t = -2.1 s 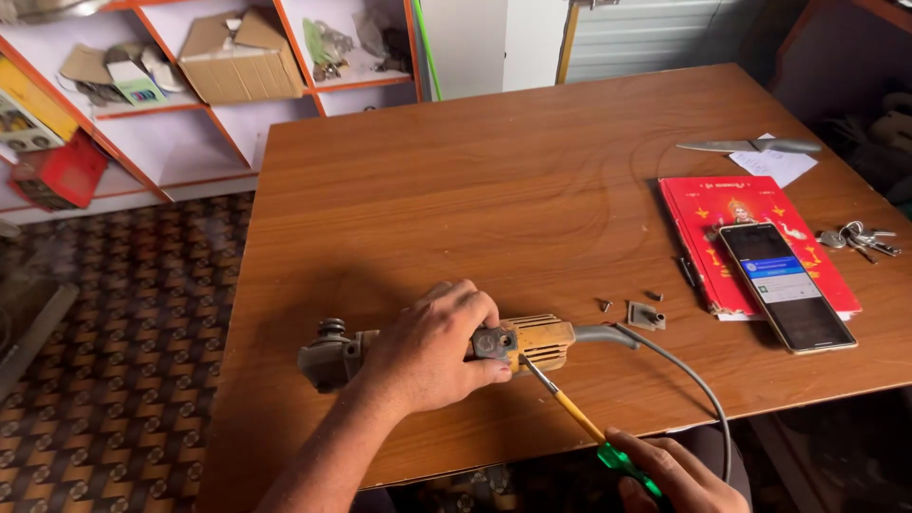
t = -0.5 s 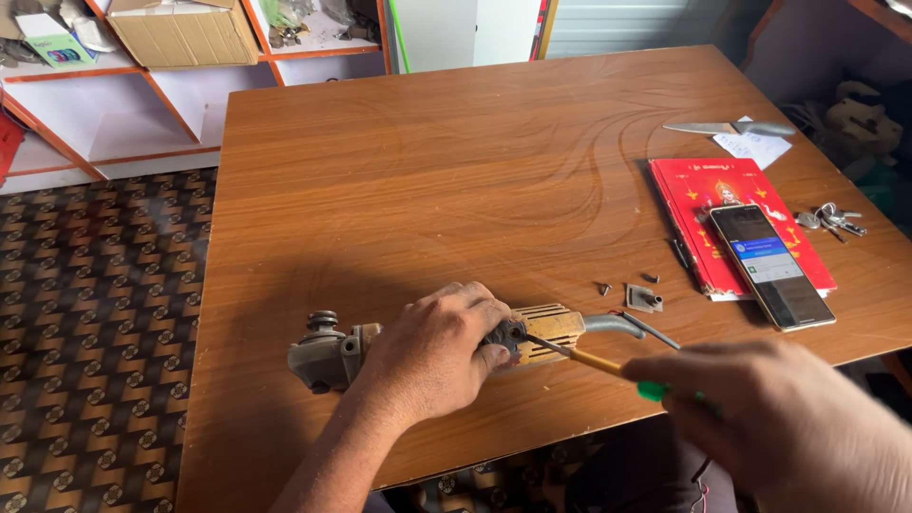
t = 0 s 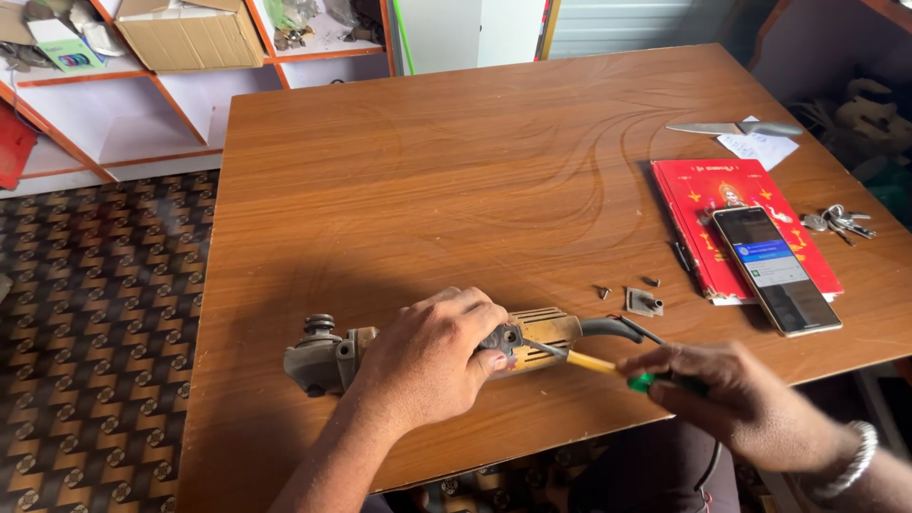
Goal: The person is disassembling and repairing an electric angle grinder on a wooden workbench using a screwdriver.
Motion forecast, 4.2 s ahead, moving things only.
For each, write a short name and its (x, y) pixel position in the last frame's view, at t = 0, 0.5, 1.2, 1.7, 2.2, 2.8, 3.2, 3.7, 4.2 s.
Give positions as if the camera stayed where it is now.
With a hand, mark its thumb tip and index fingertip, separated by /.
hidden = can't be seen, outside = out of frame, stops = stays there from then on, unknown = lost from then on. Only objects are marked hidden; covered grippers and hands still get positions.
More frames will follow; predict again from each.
yellow and grey angle grinder: (410, 355) (414, 357) (420, 355) (429, 350) (444, 356) (436, 358) (427, 357) (379, 363) (317, 365)
green-handled yellow screwdriver: (616, 370) (606, 376) (601, 376) (601, 400) (564, 414) (616, 452) (587, 406) (576, 427) (688, 293)
dark plastic brush cap: (502, 339) (501, 342) (501, 340) (511, 330) (516, 312) (523, 292) stops
yellow vented housing cover: (542, 336) (544, 340) (549, 337) (555, 334) (560, 348) (544, 349) (564, 351) (571, 361) (646, 327)
grey power cable: (653, 336) (653, 336) (653, 336) (653, 336) (653, 336) (653, 336) (653, 336) (681, 355) (711, 376)
left hand: (508, 358)/(502, 328) (512, 362)/(503, 322) (517, 358)/(508, 318) (527, 354)/(500, 324) (509, 326)/(497, 321) (511, 332)/(488, 297) (486, 395)/(473, 311) (465, 416)/(442, 325) (406, 402)/(382, 316)
right hand: (654, 396)/(626, 378) (637, 398)/(615, 376) (628, 400)/(610, 377) (622, 425)/(612, 388) (578, 444)/(575, 407) (634, 493)/(637, 445) (585, 400)/(597, 347) (605, 385)/(594, 349) (661, 331)/(662, 324)

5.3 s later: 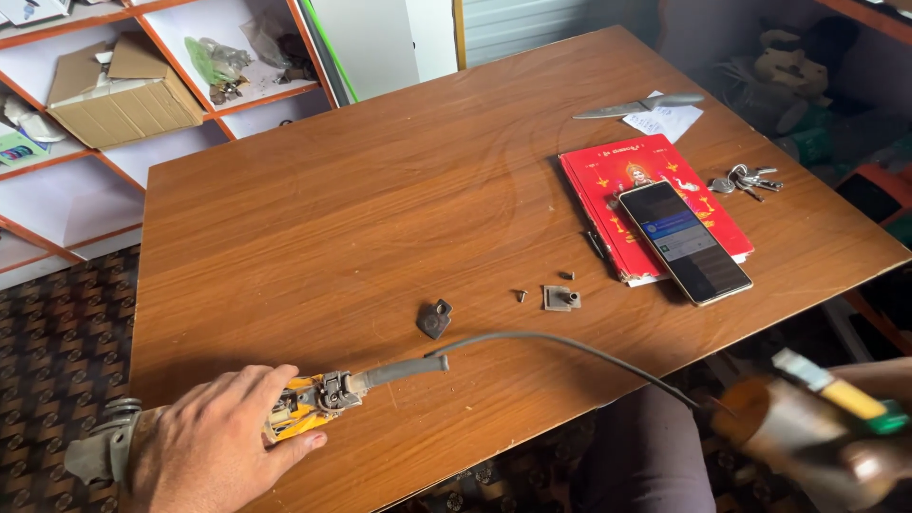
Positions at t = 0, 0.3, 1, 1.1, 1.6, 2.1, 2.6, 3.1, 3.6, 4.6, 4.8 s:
yellow and grey angle grinder: (228, 425) (218, 433) (241, 437) (251, 433) (262, 424) (264, 417) (278, 385) (285, 395) (290, 376) (284, 390) (285, 388)
green-handled yellow screwdriver: (855, 400) (801, 233) (592, 313) (578, 391) (513, 430) (497, 401) (486, 392) stops
yellow vented housing cover: (784, 435) (724, 247) (513, 216) stops
left hand: (320, 439)/(287, 372) (317, 441)/(285, 369) (306, 474)/(249, 384) (322, 464)/(262, 381) (313, 441)/(268, 373) (317, 433)/(274, 374) (326, 404)/(280, 348) (330, 399)/(296, 387) (329, 356)/(288, 362) (323, 429)/(305, 364) (323, 425)/(316, 357)
right hand: (840, 498)/(785, 443) (650, 329)/(664, 290) (585, 341)/(600, 312) (575, 404)/(583, 363) (534, 453)/(533, 418) (522, 426)/(521, 389) (512, 392)/(505, 368) (509, 388)/(505, 372) (497, 385)/(495, 369) stops

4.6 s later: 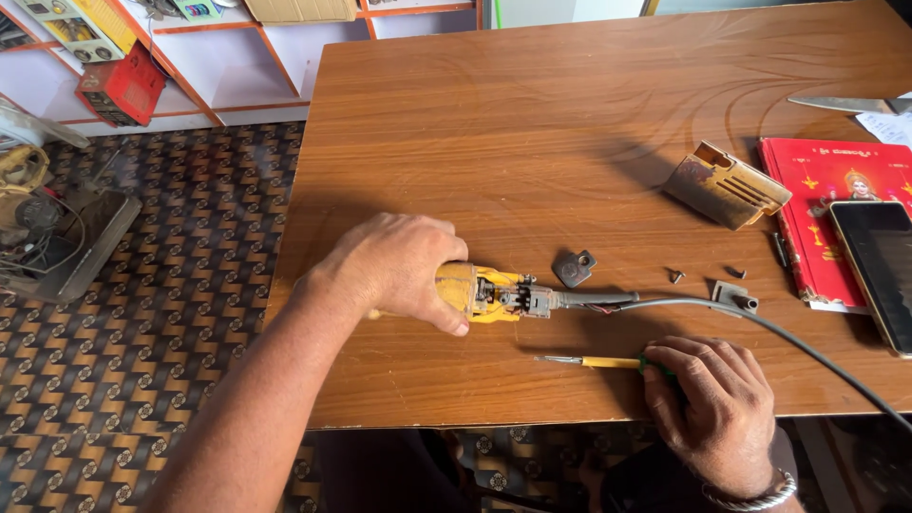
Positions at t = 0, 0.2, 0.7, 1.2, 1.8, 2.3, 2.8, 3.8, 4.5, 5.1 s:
yellow and grey angle grinder: (428, 289) (429, 287) (424, 287) (423, 284) (418, 285) (427, 275) (426, 278) (426, 312) (427, 301) (420, 309)
green-handled yellow screwdriver: (627, 363) (627, 363) (627, 361) (626, 357) (627, 358) (630, 360) (630, 358) (651, 346) (662, 334) (649, 344)
grey power cable: (781, 332) (781, 332) (781, 332) (781, 332) (781, 332) (781, 332) (781, 332) (781, 332) (781, 332) (867, 301)
left hand: (457, 340)/(450, 271) (457, 336)/(462, 268) (487, 296)/(479, 301) (487, 297)/(481, 290) (479, 289)/(480, 278) (478, 271)/(480, 278) (492, 324)/(463, 248) (485, 351)/(453, 273) (452, 338)/(442, 257) (463, 352)/(441, 276)
right hand: (647, 367)/(655, 350) (645, 367)/(654, 349) (647, 363)/(655, 347) (647, 362)/(655, 344) (647, 361)/(657, 345) (651, 362)/(660, 346) (649, 364)/(660, 345) (665, 361)/(679, 331) (676, 343)/(690, 326) (683, 342)/(686, 318)

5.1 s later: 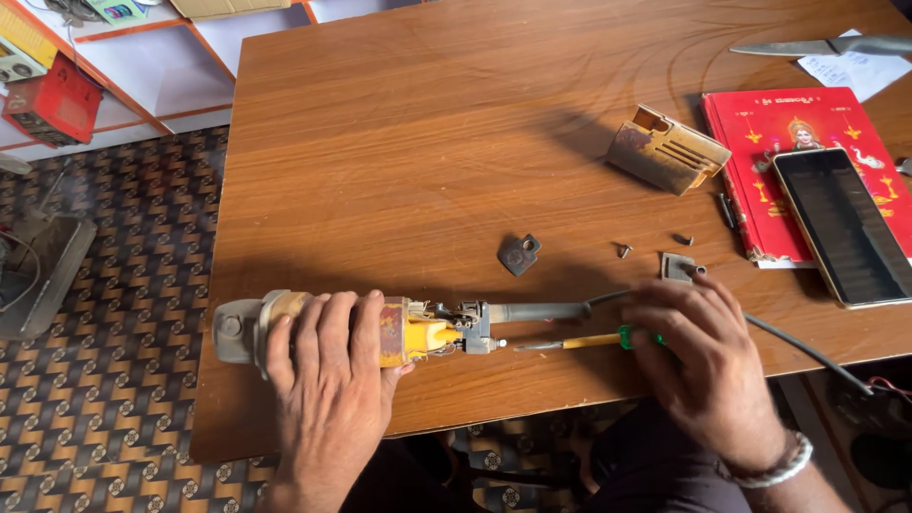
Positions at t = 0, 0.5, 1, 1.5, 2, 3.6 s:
yellow and grey angle grinder: (356, 329) (350, 312) (350, 317) (343, 334) (337, 339) (284, 343)
grey power cable: (758, 322) (742, 345) (763, 303) (709, 342) (693, 343) (573, 347)
left hand: (408, 368)/(368, 295) (410, 335)/(363, 274) (412, 334)/(350, 286) (386, 349)/(348, 311) (380, 357)/(359, 302) (502, 486)/(502, 448)
right hand: (630, 335)/(630, 310) (595, 309)/(596, 292) (603, 300)/(604, 288) (611, 302)/(620, 292) (623, 300)/(631, 294) (574, 487)/(561, 462)

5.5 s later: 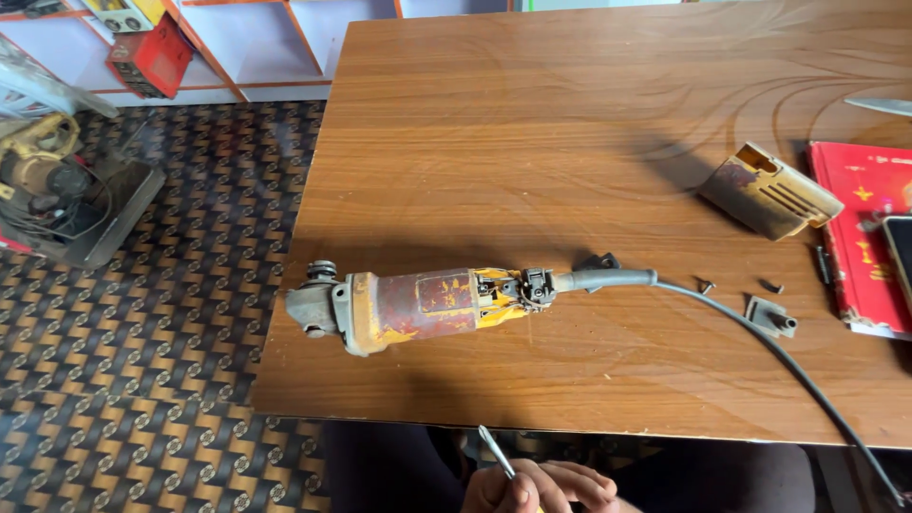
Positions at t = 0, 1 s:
green-handled yellow screwdriver: (524, 492) (655, 246)
left hand: (522, 473)/(556, 506) (547, 281)/(565, 276)
right hand: outside/(418, 503) (794, 179)/(766, 160)

